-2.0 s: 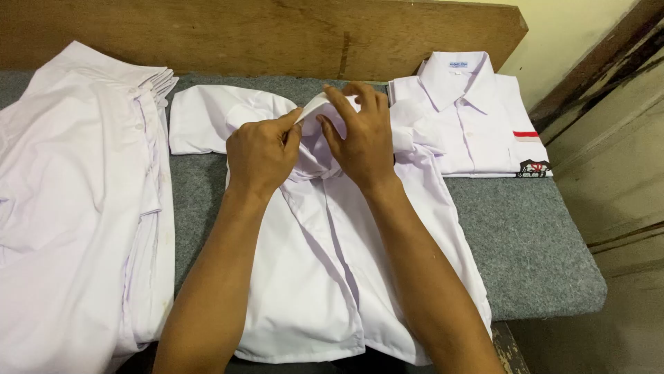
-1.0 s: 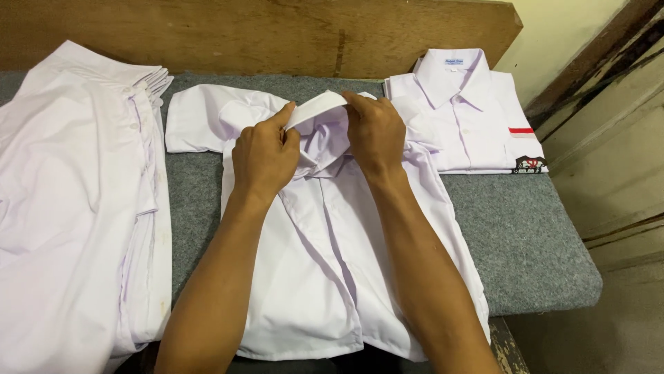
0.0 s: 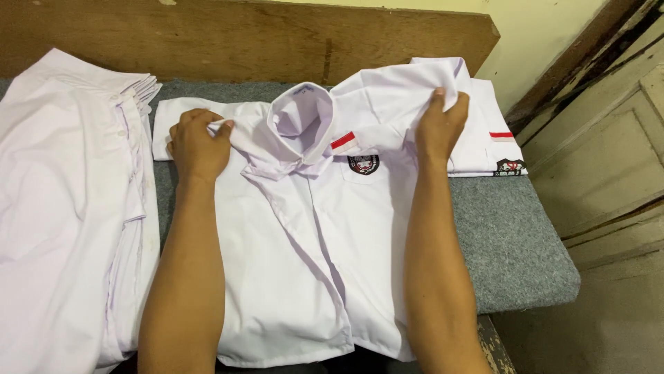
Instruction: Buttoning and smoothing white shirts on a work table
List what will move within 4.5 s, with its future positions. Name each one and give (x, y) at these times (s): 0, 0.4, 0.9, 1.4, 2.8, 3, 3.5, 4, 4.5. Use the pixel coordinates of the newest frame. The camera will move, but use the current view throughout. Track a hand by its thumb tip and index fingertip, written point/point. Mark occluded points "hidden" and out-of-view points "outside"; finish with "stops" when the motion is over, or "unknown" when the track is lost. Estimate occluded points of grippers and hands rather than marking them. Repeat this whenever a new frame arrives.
white short-sleeved uniform shirt with pocket badge: (320, 220) (321, 182) (328, 209) (331, 211) (334, 226) (334, 222) (335, 216) (343, 216) (334, 216)
left hand: (228, 126)/(222, 124) (174, 82)/(176, 93) (266, 124)/(257, 141) outside/(354, 295) (342, 171)/(323, 156) (343, 181)/(324, 180) (332, 192)/(321, 211) (350, 254)/(346, 267) (294, 139)/(300, 124)
right hand: (439, 92)/(444, 93) (513, 41)/(507, 46) (418, 77)/(417, 69) (385, 342)/(374, 304) (353, 109)/(355, 107) (316, 121)/(311, 105) (330, 94)/(330, 96) (318, 102)/(325, 95) (334, 104)/(326, 90)

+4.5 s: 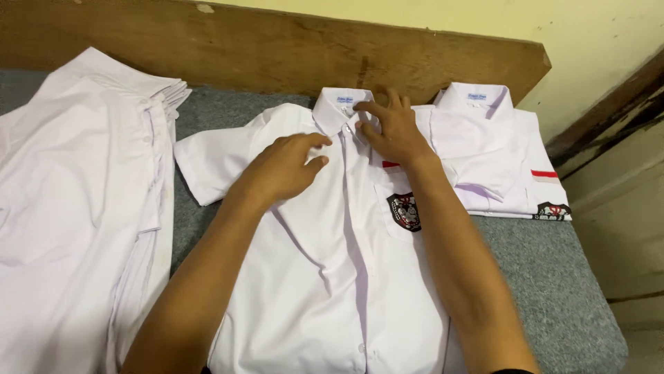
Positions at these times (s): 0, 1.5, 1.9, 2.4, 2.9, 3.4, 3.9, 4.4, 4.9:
white short-sleeved uniform shirt with pocket badge: (351, 241) (356, 231) (353, 229) (349, 230) (349, 230) (348, 226) (353, 225) stops
left hand: (319, 159)/(327, 144) (267, 99)/(262, 96) (267, 70)/(260, 74) (251, 30)/(241, 49) (272, 113)/(262, 114) (236, 91)/(230, 95) (320, 106)/(334, 70) (337, 109)/(328, 113) (320, 111)/(324, 97)
right hand: (363, 125)/(356, 109) (367, 128)/(362, 119) (368, 127)/(359, 118) (370, 130)/(361, 115) (448, 105)/(444, 102) (478, 106)/(474, 106) (390, 98)/(380, 72) (370, 105)/(379, 117) (377, 116)/(374, 102)

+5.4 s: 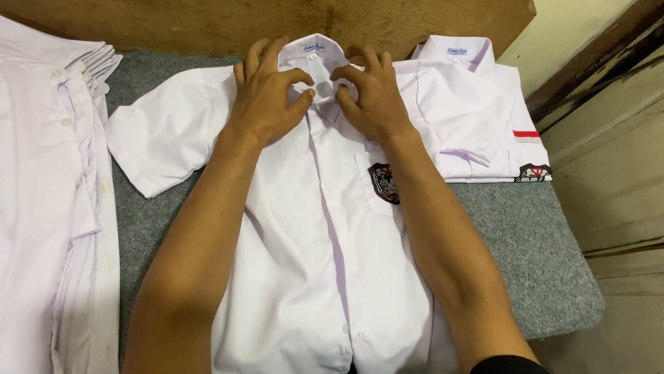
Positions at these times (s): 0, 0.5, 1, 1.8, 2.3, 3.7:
left hand: (312, 94)/(312, 89) (309, 99)/(313, 96) (306, 93)/(307, 97) (304, 103)/(306, 104) (301, 95)/(306, 67) (165, 40)/(157, 30)
right hand: (343, 88)/(331, 79) (320, 103)/(314, 92) (314, 105)/(316, 92) (317, 102)/(318, 102) (327, 86)/(325, 91) (451, 64)/(467, 56)

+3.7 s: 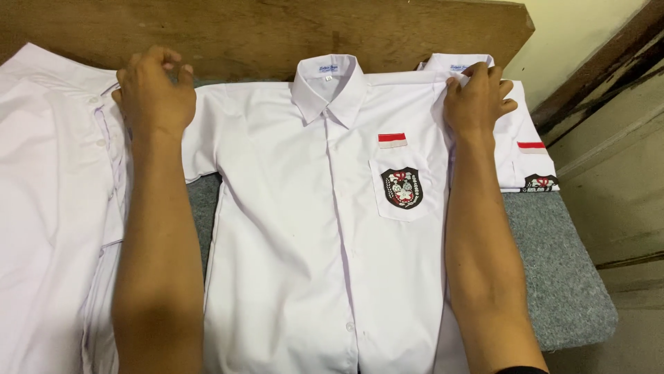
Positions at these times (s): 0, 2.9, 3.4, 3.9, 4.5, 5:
white short-sleeved uniform shirt with pocket badge: (337, 213) hidden (331, 228) (333, 234) (333, 241) (333, 250)
right hand: (453, 81)/(467, 74) (241, 94)/(235, 67) outside/(400, 347) outside outside outside

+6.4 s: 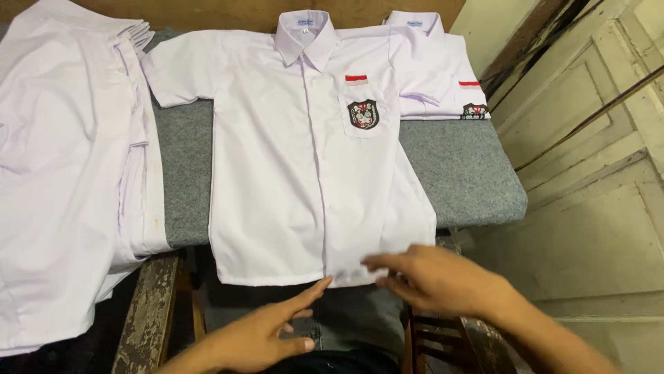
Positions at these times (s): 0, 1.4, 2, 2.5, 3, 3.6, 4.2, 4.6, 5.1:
white short-sleeved uniform shirt with pocket badge: (313, 140) (323, 156) (320, 160) (311, 156) (309, 150) (310, 147) (312, 143) stops
right hand: (382, 280)/(361, 262) (311, 42)/(312, 43) (322, 52)/(328, 33) (427, 70)/(443, 88) (452, 48)/(471, 46) (413, 244)/(432, 255) (425, 261)/(445, 283) (436, 246)/(427, 253) (429, 255)/(434, 264)

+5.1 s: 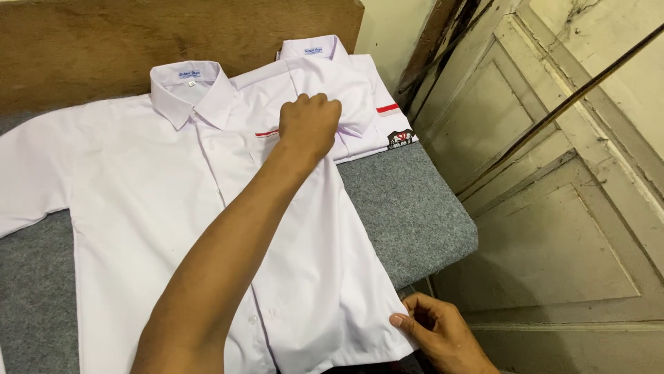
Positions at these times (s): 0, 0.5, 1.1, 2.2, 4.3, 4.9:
white short-sleeved uniform shirt with pocket badge: (226, 208) (224, 210) (228, 212) (227, 213) (244, 207) (241, 207)
left hand: (326, 130)/(330, 111) (251, 107)/(225, 106) (198, 148)/(194, 131) (213, 165)/(206, 138) unknown
right hand: (392, 316)/(400, 324) (400, 310)/(403, 315) (323, 133)/(323, 140) (338, 113)/(338, 119) (205, 109)/(205, 99) (209, 114)/(207, 89)

